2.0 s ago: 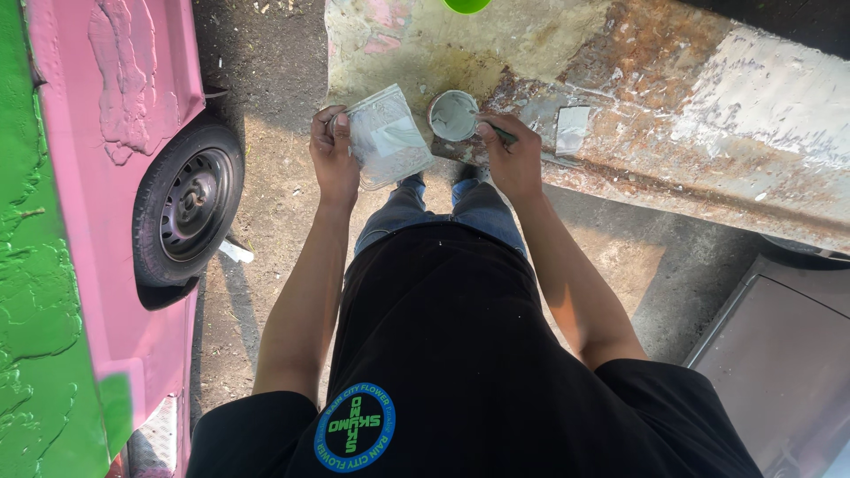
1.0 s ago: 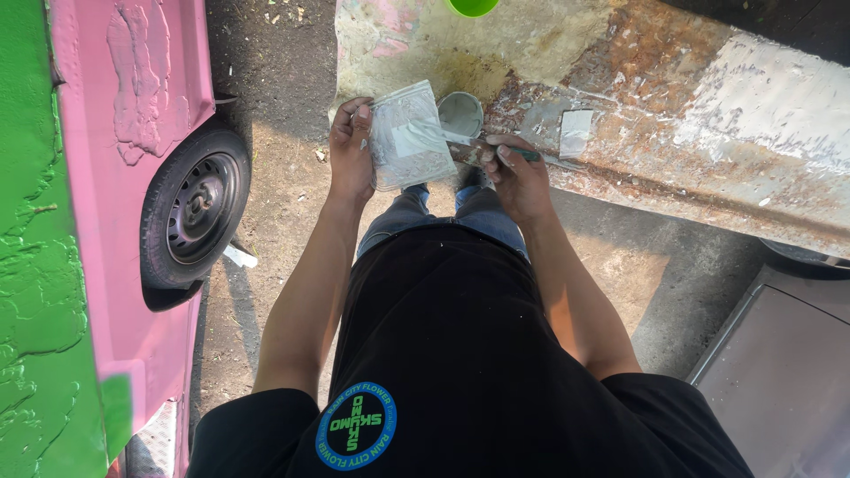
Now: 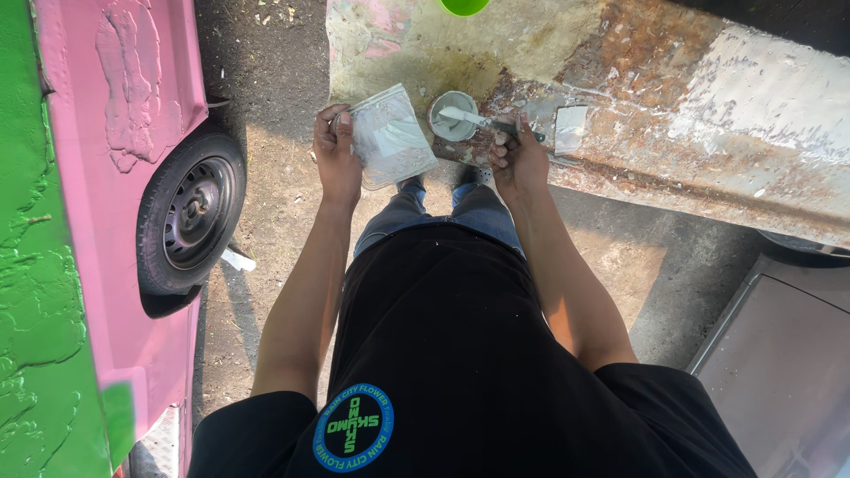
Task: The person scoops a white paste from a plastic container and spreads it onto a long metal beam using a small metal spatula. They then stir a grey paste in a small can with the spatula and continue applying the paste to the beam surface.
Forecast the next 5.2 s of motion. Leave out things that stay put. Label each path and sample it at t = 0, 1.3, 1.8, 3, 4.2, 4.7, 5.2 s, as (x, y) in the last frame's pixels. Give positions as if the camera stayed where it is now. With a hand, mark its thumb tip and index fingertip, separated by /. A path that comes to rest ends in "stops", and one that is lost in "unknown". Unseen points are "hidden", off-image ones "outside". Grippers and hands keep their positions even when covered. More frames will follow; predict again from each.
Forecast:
clear square plastic container with paste: (390, 137) (392, 143) (403, 135) (426, 114) (667, 173) (683, 187) (694, 192)
narrow spatula with dark green handle: (483, 122) (489, 128) (470, 144) hidden hidden hidden hidden
flat rectangular putty scraper: (570, 130) (570, 130) (570, 130) (568, 129) (718, 210) (761, 177) (807, 175)
left hand: (346, 101)/(350, 93) (346, 110)/(349, 101) (354, 102)/(362, 94) (379, 95)/(395, 86) (652, 145)/(657, 137) (665, 154)/(672, 153) (678, 166)/(683, 166)
right hand: (526, 87)/(500, 102) (510, 95)/(485, 111) (489, 134)/(473, 131) (546, 137)/(589, 135) (709, 209)/(721, 216) (762, 184)/(776, 164) (828, 179)/(817, 168)

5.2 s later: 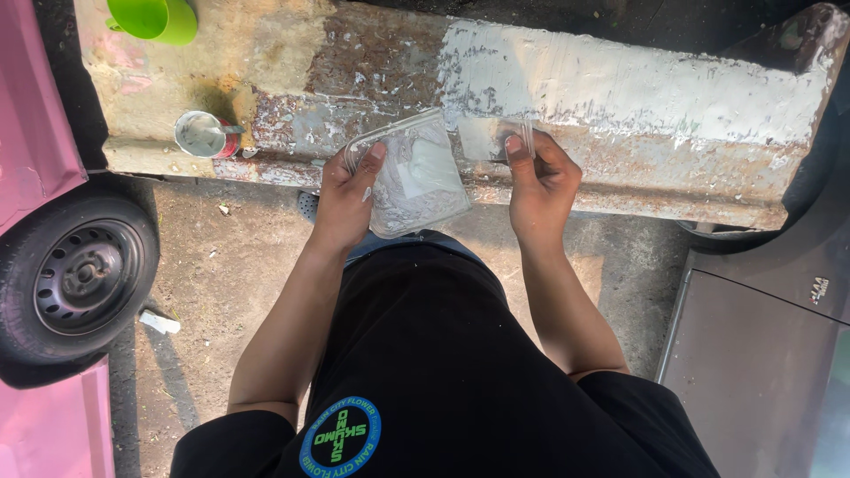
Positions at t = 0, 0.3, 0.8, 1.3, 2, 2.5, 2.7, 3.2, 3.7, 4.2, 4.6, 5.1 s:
clear square plastic container with paste: (413, 173) (409, 164) (419, 157) (427, 163) (421, 140) (418, 135) (429, 142) (503, 133) (531, 126) (459, 142) (405, 140) (408, 135)
flat rectangular putty scraper: (494, 138) (467, 156) (464, 151) (449, 186) (479, 146) (486, 144) (490, 138) (565, 137) (586, 126) (530, 98) (470, 124) (490, 93)
left hand: (379, 148)/(395, 149) (377, 147)/(391, 154) (391, 145)/(404, 154) (404, 157)/(417, 157) (399, 129)/(406, 138) (403, 128)/(409, 131) (407, 126)/(415, 132) (473, 108)/(478, 101) (506, 113)/(509, 113) (442, 134)/(444, 134) (385, 133)/(392, 139) (387, 127)/(395, 135)
right hand: (511, 139)/(507, 131) (473, 163)/(471, 159) (471, 159)/(471, 149) (451, 206)/(445, 197) (484, 158)/(491, 148) (505, 156)/(505, 152) (509, 151)/(509, 142) (584, 166)/(573, 153) (603, 132)/(598, 120) (529, 99)/(524, 91) (475, 141)/(465, 128) (490, 101)/(479, 92)

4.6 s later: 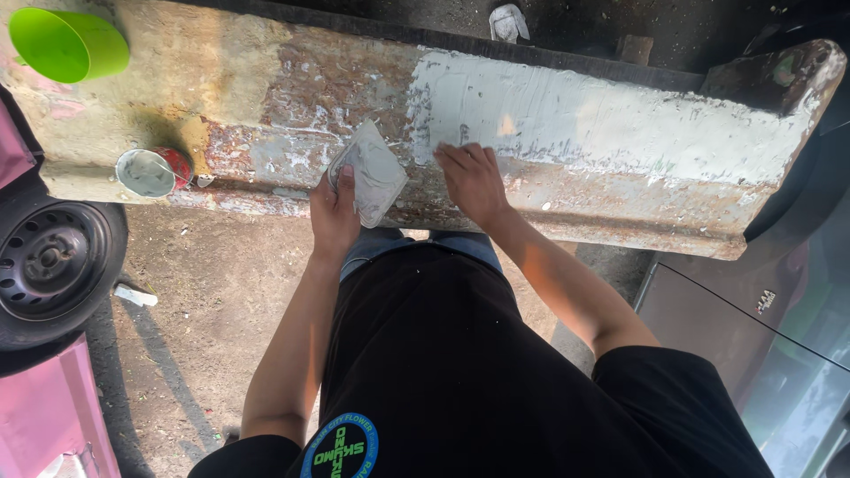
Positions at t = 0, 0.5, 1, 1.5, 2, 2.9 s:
clear square plastic container with paste: (371, 173) (375, 165) (369, 157) (365, 151) (361, 150) (366, 141)
flat rectangular putty scraper: (442, 149) (464, 117) (459, 73) (451, 154) (427, 148) (473, 136)
left hand: (348, 168)/(358, 168) (351, 160)/(362, 162) (342, 148)/(353, 145) (336, 143)/(347, 139) (330, 140)/(343, 135) (337, 130)/(350, 127)
right hand: (447, 167)/(436, 154) (464, 126)/(453, 116) (468, 90)/(460, 76) (455, 164)/(444, 154) (434, 163)/(421, 152) (479, 152)/(466, 140)

